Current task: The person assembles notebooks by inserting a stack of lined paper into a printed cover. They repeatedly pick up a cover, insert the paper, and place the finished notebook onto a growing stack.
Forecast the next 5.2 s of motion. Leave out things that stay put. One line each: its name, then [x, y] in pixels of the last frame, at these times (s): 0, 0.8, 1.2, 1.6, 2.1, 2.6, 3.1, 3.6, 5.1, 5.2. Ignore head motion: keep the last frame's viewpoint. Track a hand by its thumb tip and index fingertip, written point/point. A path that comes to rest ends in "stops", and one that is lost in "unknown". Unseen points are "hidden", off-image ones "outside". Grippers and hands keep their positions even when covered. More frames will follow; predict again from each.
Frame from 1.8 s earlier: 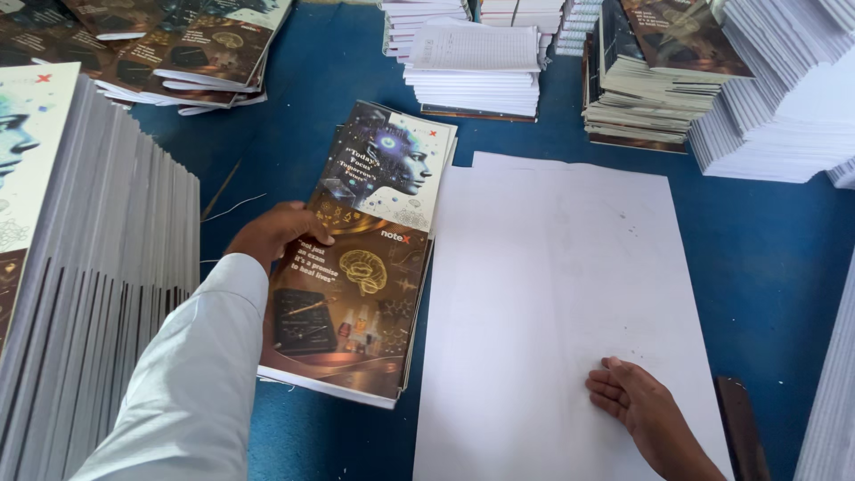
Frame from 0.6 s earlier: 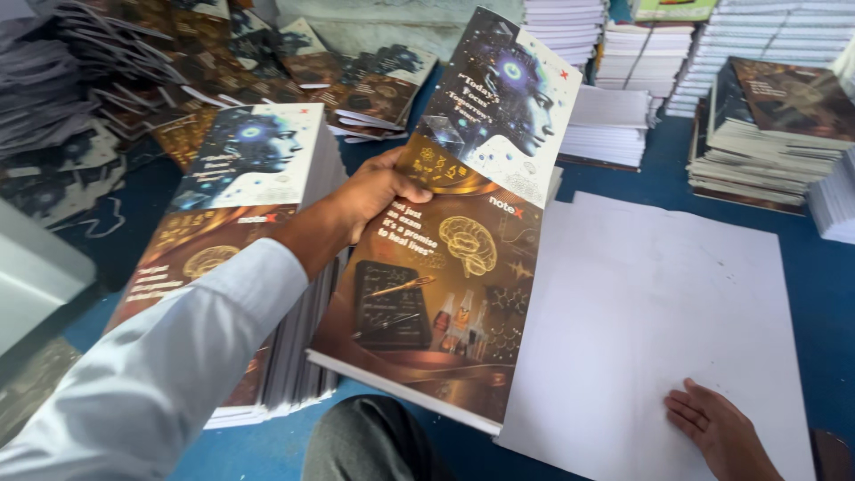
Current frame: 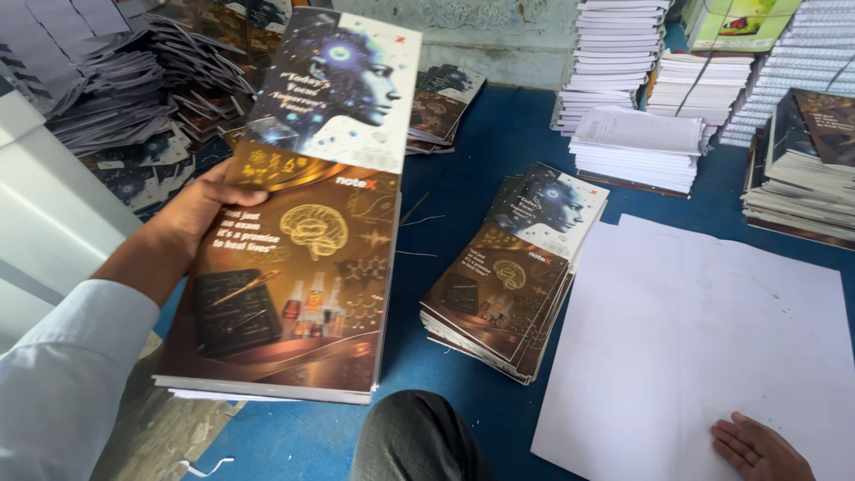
assembled noteX notebook: [310, 190] [272, 227] [278, 228] [282, 220] [282, 220] [282, 220] [282, 220] [282, 220] hidden hidden
white index sheet: [697, 350] [697, 350] [697, 350] [697, 350] [697, 350] [697, 350] [717, 373] [711, 377] [715, 384] [714, 385]
left hand: [264, 197]/[270, 160] [229, 240]/[231, 228] [230, 246]/[210, 232] [428, 199]/[420, 177] [579, 378]/[554, 368] [573, 412]/[544, 367] [580, 393]/[568, 373] [584, 386]/[573, 373] [616, 367]/[612, 336] [617, 366]/[613, 336]
right hand: [746, 418]/[744, 425] [743, 427]/[746, 431] [744, 418]/[740, 429] [731, 421]/[721, 419] [740, 425]/[734, 418] [713, 449]/[750, 425] [714, 462]/[761, 444] [716, 465]/[763, 446] outside outside

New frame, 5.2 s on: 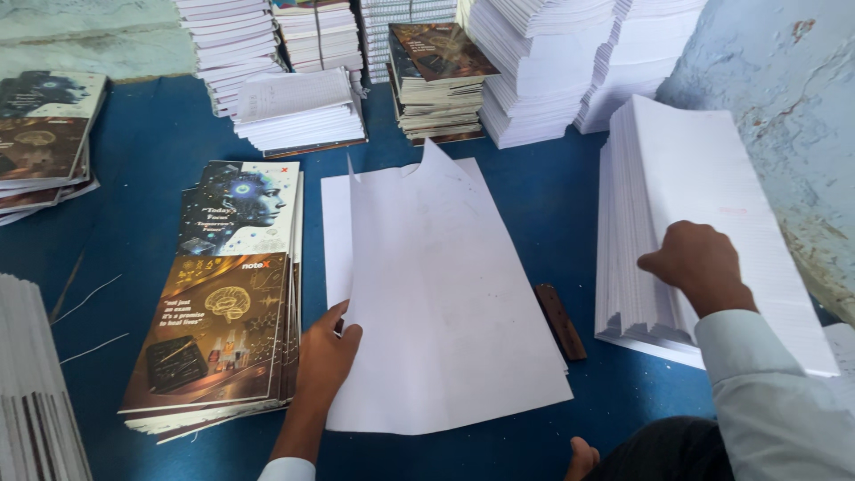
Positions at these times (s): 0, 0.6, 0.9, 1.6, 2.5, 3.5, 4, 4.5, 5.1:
white index sheet: [430, 297] [429, 293] [408, 298] [371, 293] [418, 294] [380, 283] [411, 285] [408, 296] [426, 280]
folded bundle of lined paper: [715, 227] [702, 234] [698, 237] [681, 243] [677, 230] [465, 288] [476, 300] [485, 327] [474, 270]
left hand: [355, 328]/[345, 302] [356, 328]/[345, 300] [353, 325]/[345, 296] [361, 315]/[355, 276] [471, 329]/[471, 306] [390, 316]/[388, 287] [416, 304]/[431, 298] [386, 319]/[381, 314] [365, 291]/[377, 293]
right hand: [643, 266]/[671, 259] [706, 262]/[760, 269] [705, 271]/[760, 286] [692, 273]/[721, 277] [714, 231]/[717, 213] [496, 281]/[498, 261] [473, 294]/[472, 280] [467, 306]/[464, 293] [467, 298]/[460, 289]

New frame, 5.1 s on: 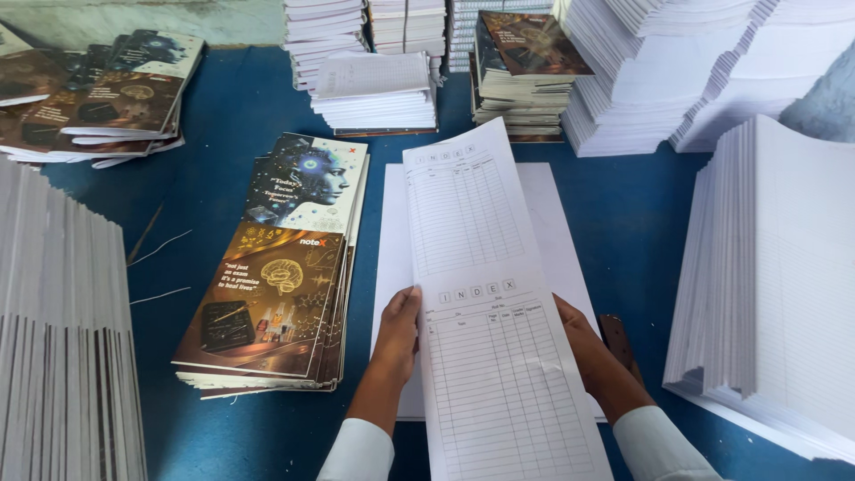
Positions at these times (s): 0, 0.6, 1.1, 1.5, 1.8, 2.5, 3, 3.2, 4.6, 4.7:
white index sheet: [481, 287] [479, 273] [492, 282] [490, 284] [492, 280] [490, 280] [487, 280] [486, 281] [501, 262] [514, 267]
left hand: [417, 290]/[428, 292] [416, 278]/[422, 265] [421, 274]/[429, 263] [410, 252]/[424, 250] [408, 251]/[424, 249] [404, 248]/[415, 250] [401, 250]/[416, 250] [401, 250]/[419, 250] [432, 282]/[432, 268] [439, 289]/[441, 275]
right hand: [524, 315]/[517, 303] [523, 306]/[518, 296] [540, 311]/[534, 299] [543, 316]/[537, 303] [545, 314]/[534, 308] [542, 319]/[532, 309] [543, 320]/[533, 312] [542, 320]/[531, 314] [524, 333]/[529, 314] [534, 332]/[533, 306]

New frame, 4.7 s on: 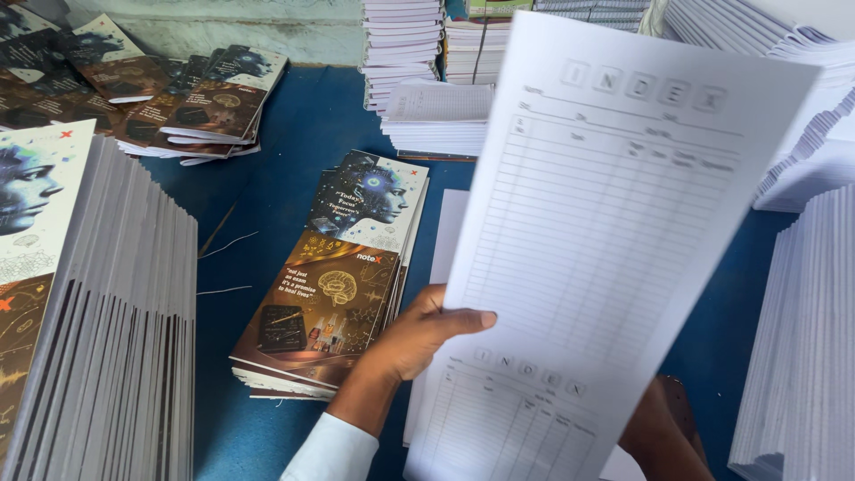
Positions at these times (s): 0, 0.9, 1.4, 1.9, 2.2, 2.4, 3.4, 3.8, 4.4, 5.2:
white index sheet: [564, 305] [539, 296] [527, 297] [541, 307] [550, 308] [553, 307] [552, 309] [550, 310] [549, 312] [547, 328]
printed noteX cover: [345, 254] [345, 254] [345, 254] [345, 254] [345, 254] [346, 251] [368, 260] [365, 260] [370, 263] [441, 277]
left hand: [489, 319]/[490, 304] [481, 302]/[486, 291] [474, 292]/[478, 284] [415, 288]/[406, 264] [387, 301]/[351, 279] [393, 330]/[351, 291] [415, 333]/[372, 297] [397, 314]/[395, 323] [388, 304]/[389, 302] [465, 304]/[462, 301]
right hand: [578, 373]/[578, 346] [580, 338]/[575, 326] [566, 341]/[561, 327] [583, 334]/[579, 328] [587, 330]/[584, 324] [591, 329]/[589, 324] [587, 330]/[585, 326] [586, 331]/[583, 328] [585, 334]/[583, 330] [581, 340]/[579, 334]

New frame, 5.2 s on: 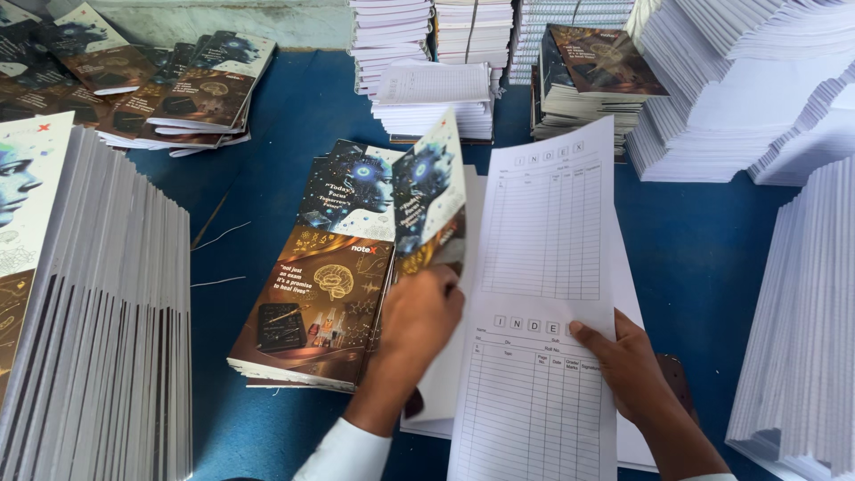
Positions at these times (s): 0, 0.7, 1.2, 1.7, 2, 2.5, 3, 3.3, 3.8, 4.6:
white index sheet: [541, 314] [602, 301] [606, 301] [602, 285] [627, 283] hidden hidden hidden hidden hidden
printed noteX cover: [427, 265] [525, 302] [523, 291] [508, 285] [529, 288] [545, 295] [548, 295] [555, 294] [555, 295] [540, 299]
left hand: [456, 292]/[453, 289] [590, 392]/[568, 386] [499, 319]/[477, 281] [441, 271]/[445, 263] [446, 273]/[450, 263] [455, 275]/[466, 267] [458, 278]/[466, 270] [462, 278]/[476, 271] [474, 284]/[488, 275] [476, 297]/[485, 285]
right hand: [575, 325]/[574, 319] [585, 331]/[581, 328] [586, 333]/[580, 327] [582, 330]/[569, 321] [594, 323]/[578, 321] [599, 331]/[590, 314] [597, 332]/[587, 317] [597, 333]/[588, 326] [613, 332]/[597, 327] [588, 320]/[593, 286]

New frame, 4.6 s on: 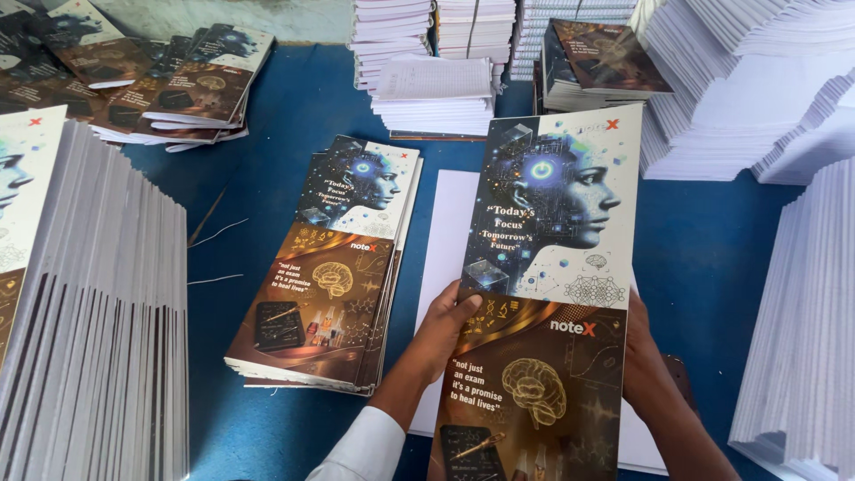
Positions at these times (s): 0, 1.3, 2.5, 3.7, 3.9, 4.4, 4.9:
printed noteX cover: [545, 302] [475, 293] outside outside outside outside outside
left hand: [479, 298]/[488, 285] [404, 278]/[406, 246] outside outside outside outside outside
right hand: [592, 322]/[597, 288] [602, 292]/[564, 280] [537, 341]/[572, 330] [543, 372]/[567, 346] [543, 386]/[561, 347] [536, 385]/[559, 352] [540, 386]/[558, 345]

